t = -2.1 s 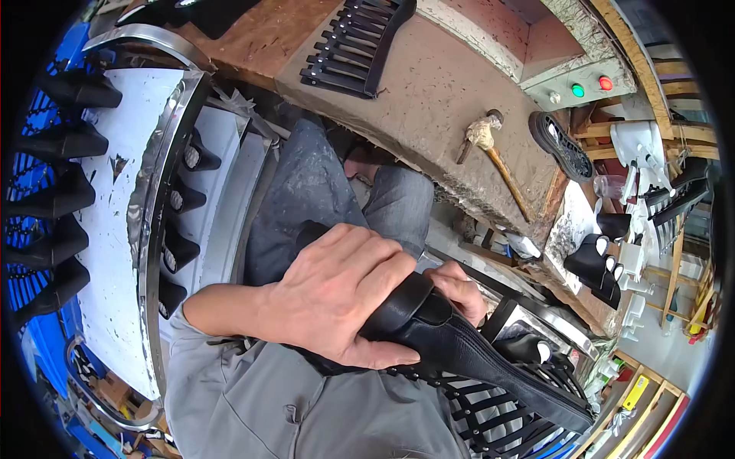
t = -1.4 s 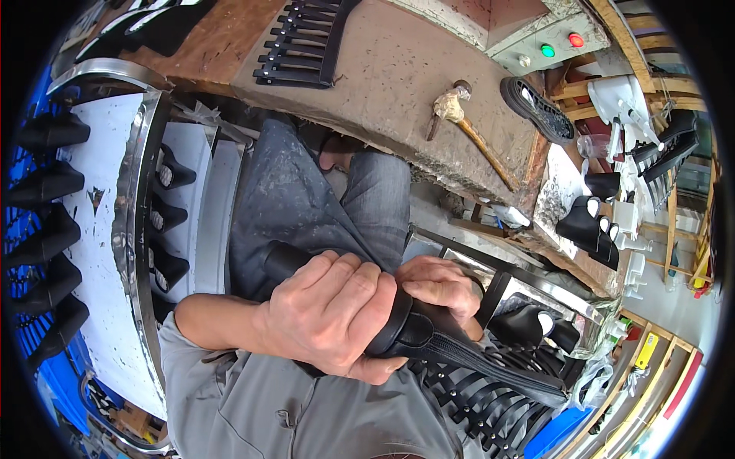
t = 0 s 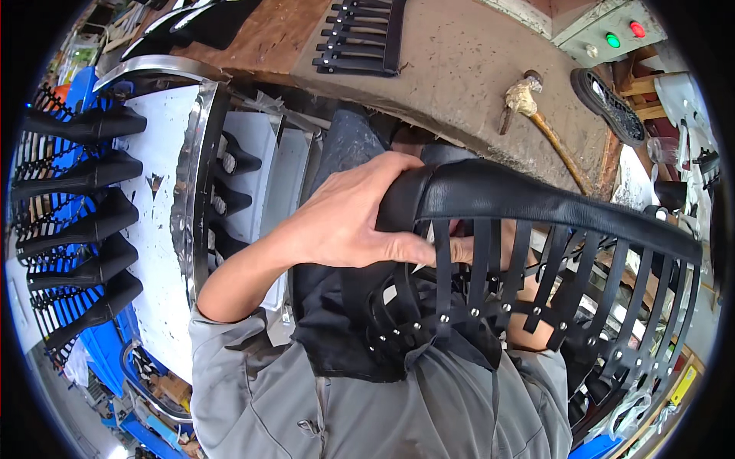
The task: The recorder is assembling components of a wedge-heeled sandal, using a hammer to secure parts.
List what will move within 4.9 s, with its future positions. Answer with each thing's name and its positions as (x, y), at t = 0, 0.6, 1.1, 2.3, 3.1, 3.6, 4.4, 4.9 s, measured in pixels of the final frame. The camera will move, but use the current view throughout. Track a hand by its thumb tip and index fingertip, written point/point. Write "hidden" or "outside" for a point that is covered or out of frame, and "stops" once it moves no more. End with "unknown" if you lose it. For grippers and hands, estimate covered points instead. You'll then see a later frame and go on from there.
black strappy gladiator wedge sandal: (471, 252) (468, 248) (463, 236) (296, 308) (277, 357) (290, 378) (304, 356) (289, 370)
left hand: (431, 247)/(414, 173) (441, 234)/(409, 172) (428, 209)/(405, 171) (332, 293)/(358, 205) (306, 342)/(322, 302) (366, 341)/(349, 301) (380, 325)/(377, 285) (326, 361)/(351, 322)
right hand: (410, 205)/(412, 198) (439, 282)/(435, 275) (466, 303)/(460, 298) (383, 269)/(386, 183) (376, 326)/(388, 234) (373, 332)/(357, 212) (384, 326)/(381, 230) (379, 354)/(374, 213)

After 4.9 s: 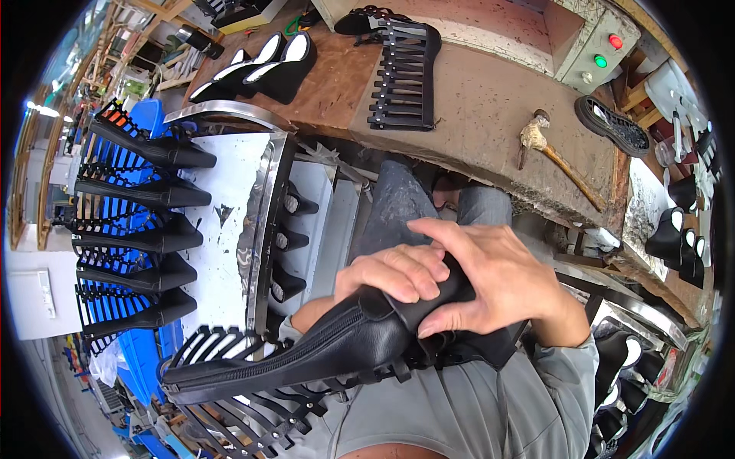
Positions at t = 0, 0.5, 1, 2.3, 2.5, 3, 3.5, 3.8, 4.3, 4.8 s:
black strappy gladiator wedge sandal: (356, 339) (358, 329) (353, 312) (424, 272) (426, 278) (424, 284) (448, 239) (439, 322) (420, 306) (435, 303)
left hand: (387, 328)/(408, 295) (396, 326)/(409, 283) (381, 304)/(417, 272) (412, 258)/(428, 173) (412, 252)/(434, 172) (423, 257)/(445, 177) (362, 172)/(405, 163) (409, 240)/(442, 196) (382, 284)/(409, 187) (420, 262)/(422, 192)
right hand: (427, 332)/(421, 222) (432, 334)/(429, 204) (429, 333)/(453, 199) (440, 308)/(467, 210) (445, 294)/(472, 214) (442, 262)/(463, 220) (440, 239)/(440, 202) (452, 261)/(448, 157) (414, 266)/(429, 182) (438, 229)/(457, 169)

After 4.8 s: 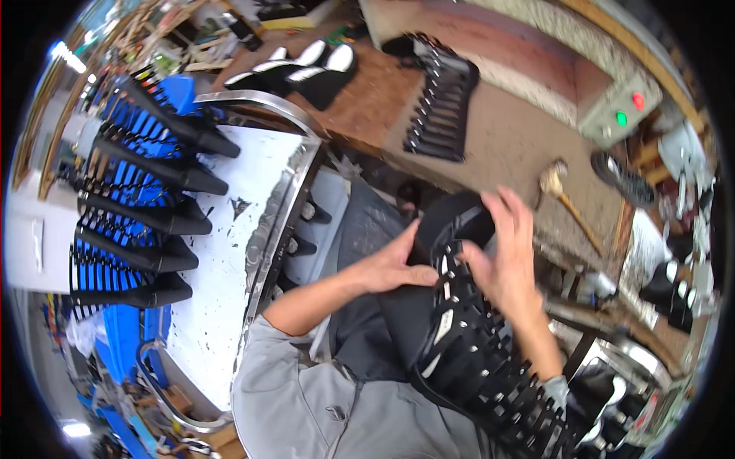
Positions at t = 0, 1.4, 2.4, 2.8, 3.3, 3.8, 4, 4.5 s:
black strappy gladiator wedge sandal: (448, 321) (389, 274) (414, 260) (440, 280) (429, 319) (437, 329) (433, 333) (432, 295)
wooden-handled hammer with taped head: (565, 201) (565, 201) (565, 201) (550, 189) (483, 245) (476, 292) (491, 322) (502, 243)
black wedge sole with white insole: (325, 79) (332, 77) (505, 48) stops
left hand: (440, 281)/(445, 216) (318, 242)/(344, 232) (343, 216)/(363, 209) (369, 240)/(391, 229) (375, 295)/(384, 231) (380, 308)/(397, 243) (383, 302)/(396, 236) (379, 228)/(393, 186)
right hand: (458, 252)/(487, 198) (344, 86)/(363, 68) (540, 72)/(552, 58) (548, 198)/(541, 172) (521, 216)/(475, 200) (476, 305)/(453, 275) (469, 345)/(447, 313) (519, 240)/(504, 211)

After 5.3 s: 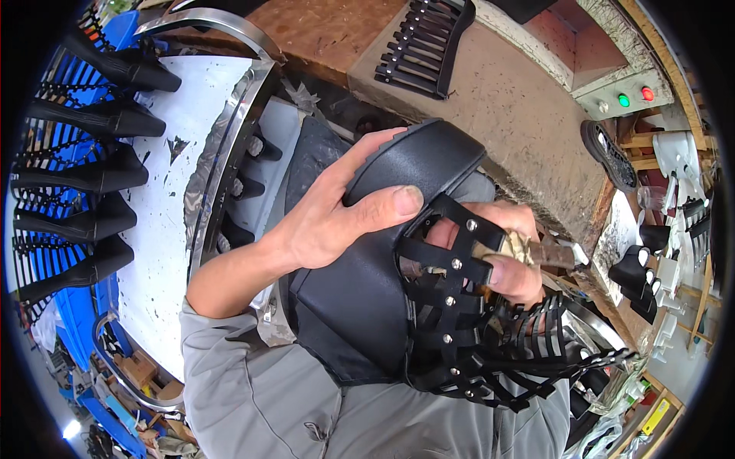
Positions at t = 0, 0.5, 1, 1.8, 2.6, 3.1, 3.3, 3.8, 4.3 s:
black strappy gladiator wedge sandal: (408, 275) (380, 272) (375, 278) (418, 277) (425, 280) (456, 248) (454, 243) (481, 335) (488, 342)
wooden-handled hammer with taped head: (517, 252) (491, 291) (518, 344) (515, 305) (436, 258) (471, 273) (487, 279) hidden hidden
left hand: (417, 198)/(415, 140) (349, 176)/(362, 156) (341, 187)/(362, 163) (399, 216)/(404, 145) (371, 300)/(374, 238) (405, 279)/(404, 224) (394, 282)/(383, 215) (400, 352)/(416, 278) (403, 354)/(418, 292)
right hand: (494, 271)/(446, 245) (470, 320)/(444, 305) (486, 382)/(469, 362) (477, 328)/(474, 283) (445, 238)/(428, 240) (443, 226)/(419, 211) (454, 210)/(425, 192) (450, 219)/(415, 200) (476, 222)/(441, 200)

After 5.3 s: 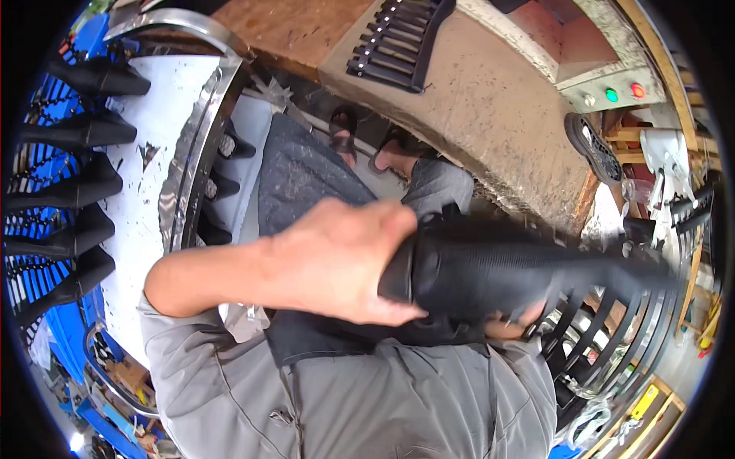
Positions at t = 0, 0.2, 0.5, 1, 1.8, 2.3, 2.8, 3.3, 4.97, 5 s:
black strappy gladiator wedge sandal: (471, 275) (470, 261) (446, 255) (451, 259) (429, 273) (416, 271) (395, 265) (412, 261) (384, 254) (383, 248)
wooden-handled hammer with taped head: hidden (479, 315) (480, 276) (492, 267) (484, 289) (465, 297) (470, 335) (496, 320) (462, 335) (457, 327)
left hand: (402, 323)/(396, 245) (393, 350)/(403, 229) (404, 308)/(402, 227) (450, 248)/(415, 208) (430, 254)/(416, 214) (416, 226)/(410, 212) (392, 202)/(391, 207) (368, 171)/(380, 184) (298, 247)/(335, 238) (293, 241)/(330, 234)
right hand: (534, 269)/(490, 229) (549, 263)/(466, 219) (522, 283)/(454, 241) (526, 259)/(467, 238) (473, 311)/(452, 277) (488, 338)/(453, 293) (430, 348)/(429, 329) (455, 327)/(455, 307) (429, 369)/(406, 338) (428, 361)/(407, 331)

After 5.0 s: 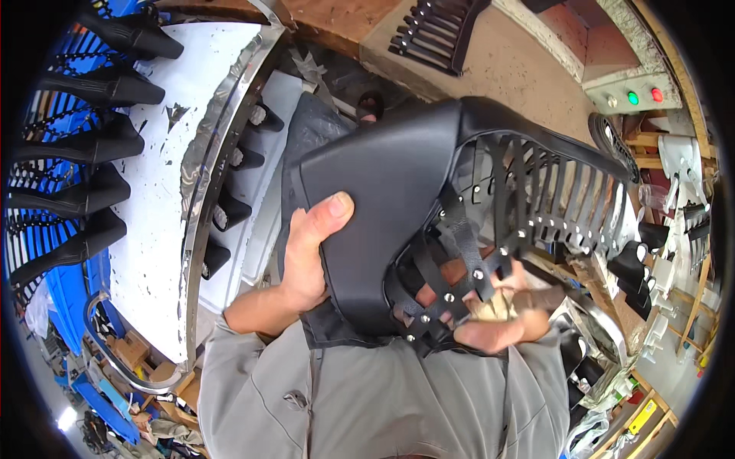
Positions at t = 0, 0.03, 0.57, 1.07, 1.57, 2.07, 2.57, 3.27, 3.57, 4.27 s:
black strappy gladiator wedge sandal: (425, 212) (424, 207) (376, 96) (493, 121) (493, 121) (515, 142) (449, 104) (401, 217) (413, 246) (413, 249)
wooden-handled hammer with taped head: (496, 305) (492, 296) (553, 117) (569, 155) stops
left hand: (337, 195)/(372, 195) (332, 191)/(367, 192) (283, 92)/(370, 90) (398, 145)/(429, 147) (330, 170)/(335, 148) (391, 206)/(338, 220) (322, 290)/(340, 116) (426, 299)/(432, 167) (408, 326)/(411, 207) (400, 336)/(395, 227)
right hand: (464, 338)/(441, 304) (463, 330)/(442, 297) (541, 112)/(548, 98) (509, 150)/(490, 104) (530, 155)/(521, 119) (540, 208)/(557, 144) (471, 209)/(538, 145) (437, 255)/(472, 186) (442, 284)/(460, 211) (441, 290)/(459, 217)

